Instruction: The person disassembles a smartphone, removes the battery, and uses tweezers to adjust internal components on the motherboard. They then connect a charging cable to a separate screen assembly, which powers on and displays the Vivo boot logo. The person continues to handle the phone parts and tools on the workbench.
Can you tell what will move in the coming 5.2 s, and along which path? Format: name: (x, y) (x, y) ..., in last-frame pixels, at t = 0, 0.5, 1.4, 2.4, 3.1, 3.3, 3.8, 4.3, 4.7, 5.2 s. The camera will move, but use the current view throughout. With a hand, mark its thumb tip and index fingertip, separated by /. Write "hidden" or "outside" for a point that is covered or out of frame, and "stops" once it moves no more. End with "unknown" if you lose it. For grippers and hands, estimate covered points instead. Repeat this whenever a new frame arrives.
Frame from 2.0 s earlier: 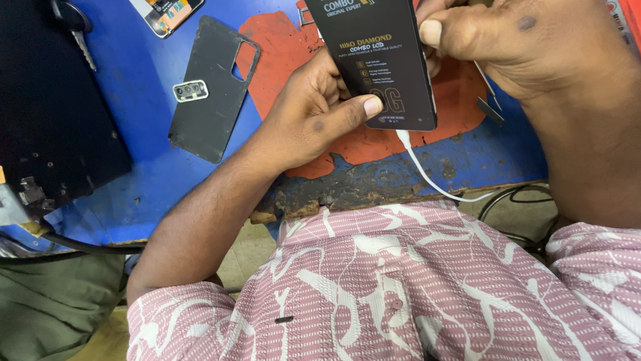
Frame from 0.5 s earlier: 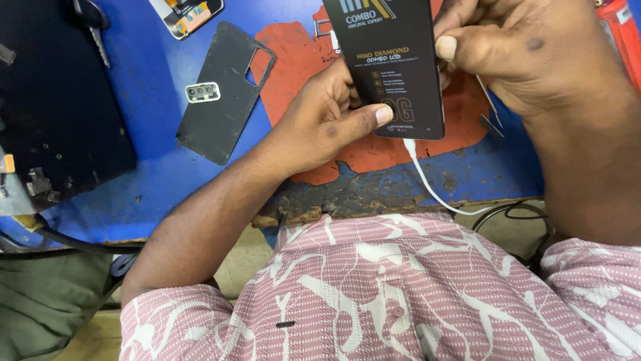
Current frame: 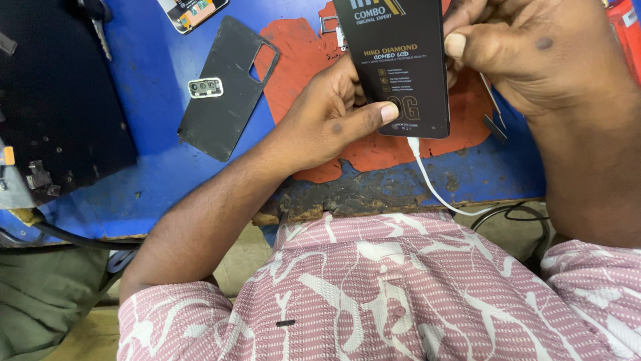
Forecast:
black Vivo smartphone with open back: (395, 48) (396, 49) (400, 44) (386, 40) stops
left hand: (390, 111)/(398, 77) (392, 111)/(398, 75) (393, 108)/(399, 74) (388, 100)/(384, 56) (388, 88)/(385, 40) (387, 88)/(384, 40) (385, 93)/(382, 42) (386, 93)/(384, 40) (385, 94)/(385, 40) (387, 92)/(385, 46)
right hand: (455, 41)/(454, 38) (455, 42)/(455, 36) (471, 20)/(467, 24) (420, 72)/(422, 54) (434, 88)/(425, 51) (433, 87)/(424, 51) (430, 90)/(422, 60) (431, 84)/(426, 57) (423, 73)/(426, 57) (425, 72)/(429, 55)

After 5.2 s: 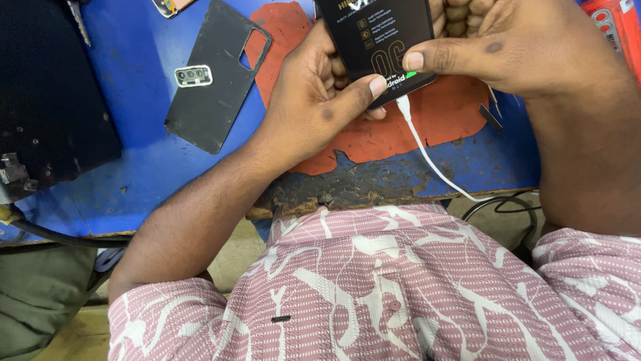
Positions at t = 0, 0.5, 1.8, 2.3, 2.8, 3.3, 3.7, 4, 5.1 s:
black Vivo smartphone with open back: (376, 22) (370, 29) (369, 32) (368, 33) (369, 35) (360, 56) (349, 67) (344, 78) (353, 80)
left hand: (379, 80)/(376, 32) (351, 46)/(352, 29) (352, 47)/(352, 31) (352, 49)/(352, 31) (341, 49)/(343, 32) (314, 27)/(315, 10) (319, 39)/(323, 19) (325, 44)/(332, 19) (334, 63)/(336, 12)
right hand: (417, 58)/(420, 41) (410, 75)/(427, 66) (413, 78)/(422, 67) (411, 77)/(410, 67) (403, 75)/(392, 61) (408, 95)/(408, 82) (403, 106)/(406, 91) (397, 116)/(407, 93) (409, 113)/(404, 104)

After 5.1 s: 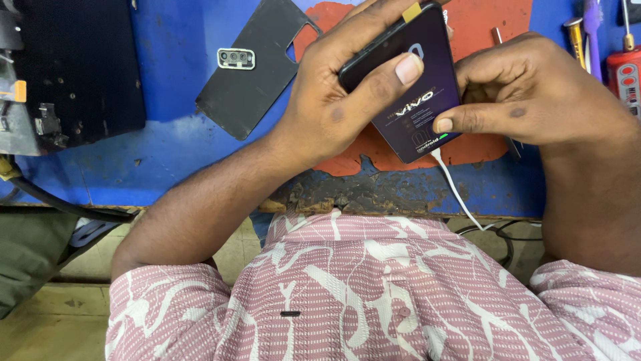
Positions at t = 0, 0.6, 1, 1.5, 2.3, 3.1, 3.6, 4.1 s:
black Vivo smartphone with open back: (406, 85) (410, 82) (408, 81) (408, 80) (404, 77) (403, 65) (432, 39) (433, 41)
left hand: (408, 64)/(416, 15) (407, 54)/(429, 1) (406, 53)/outside (403, 51)/(411, 2) (391, 37)/(401, 25) (375, 15)/(379, 19) (422, 79)/(417, 46) (418, 77)/(410, 46)
right hand: (446, 126)/(441, 116) (449, 125)/(440, 113) (447, 125)/(440, 114) (445, 125)/(439, 115) (447, 118)/(435, 93) (441, 116)/(425, 86) (454, 85)/(461, 52) (464, 77)/(462, 45)

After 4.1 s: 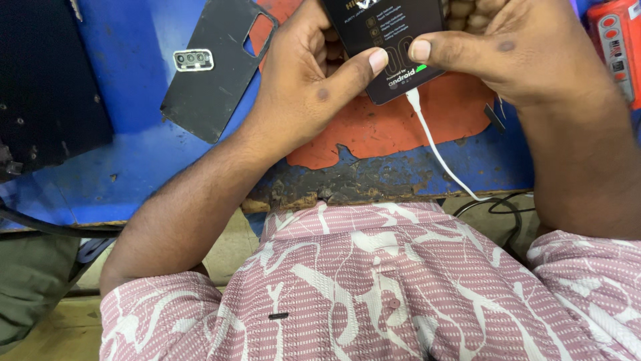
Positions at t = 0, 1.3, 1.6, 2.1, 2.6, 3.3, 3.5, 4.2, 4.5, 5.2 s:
black Vivo smartphone with open back: (387, 18) (356, 39) (407, 21) (407, 27) (400, 27) (400, 30) (403, 31) (404, 40) stops
left hand: (377, 59)/(365, 26) (382, 83)/outside outside/(340, 7) (313, 5)/(328, 13) outside/(322, 15) (386, 78)/(370, 6) (383, 81)/(368, 7) (363, 92)/(365, 13) (363, 93)/(364, 14) (362, 93)/(367, 25)
right hand: (423, 53)/(417, 18) (373, 100)/(381, 34) (481, 11)/(418, 13) outside outside/(403, 12) outside/(409, 8) (514, 10)/(410, 9) (516, 36)/(416, 25) (513, 31)/(417, 26) (517, 29)/(417, 30)

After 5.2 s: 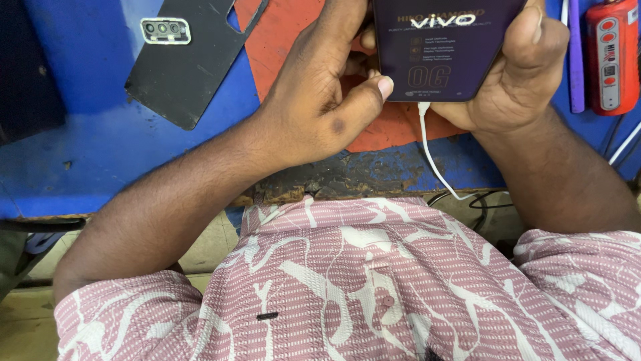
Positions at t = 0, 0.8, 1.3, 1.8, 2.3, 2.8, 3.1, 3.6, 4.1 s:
black Vivo smartphone with open back: (441, 26) (441, 24) (481, 16) (464, 19) (370, 99) (370, 125) stops
left hand: (370, 85)/(385, 14) (376, 79)/(387, 2) outside/(247, 23) outside/(150, 11) (155, 121)/(98, 73) (137, 159)/(112, 144) (91, 189)/(71, 192) outside outside
right hand: (537, 29)/(437, 23) (533, 25)/(435, 14) outside (468, 51)/(444, 19) (368, 140)/(344, 112) (456, 98)/(466, 96) (392, 184)/(399, 171) (381, 174)/(387, 165) (365, 194)/(363, 188)

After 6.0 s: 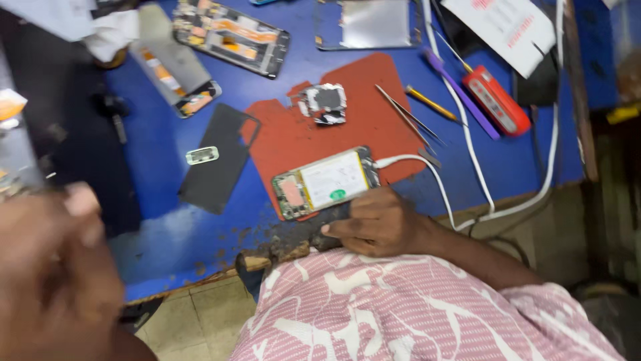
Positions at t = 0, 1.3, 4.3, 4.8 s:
right hand: (339, 235)/(328, 230) (386, 193)/(379, 189) (353, 174)/(345, 173) (355, 173)/(348, 172)

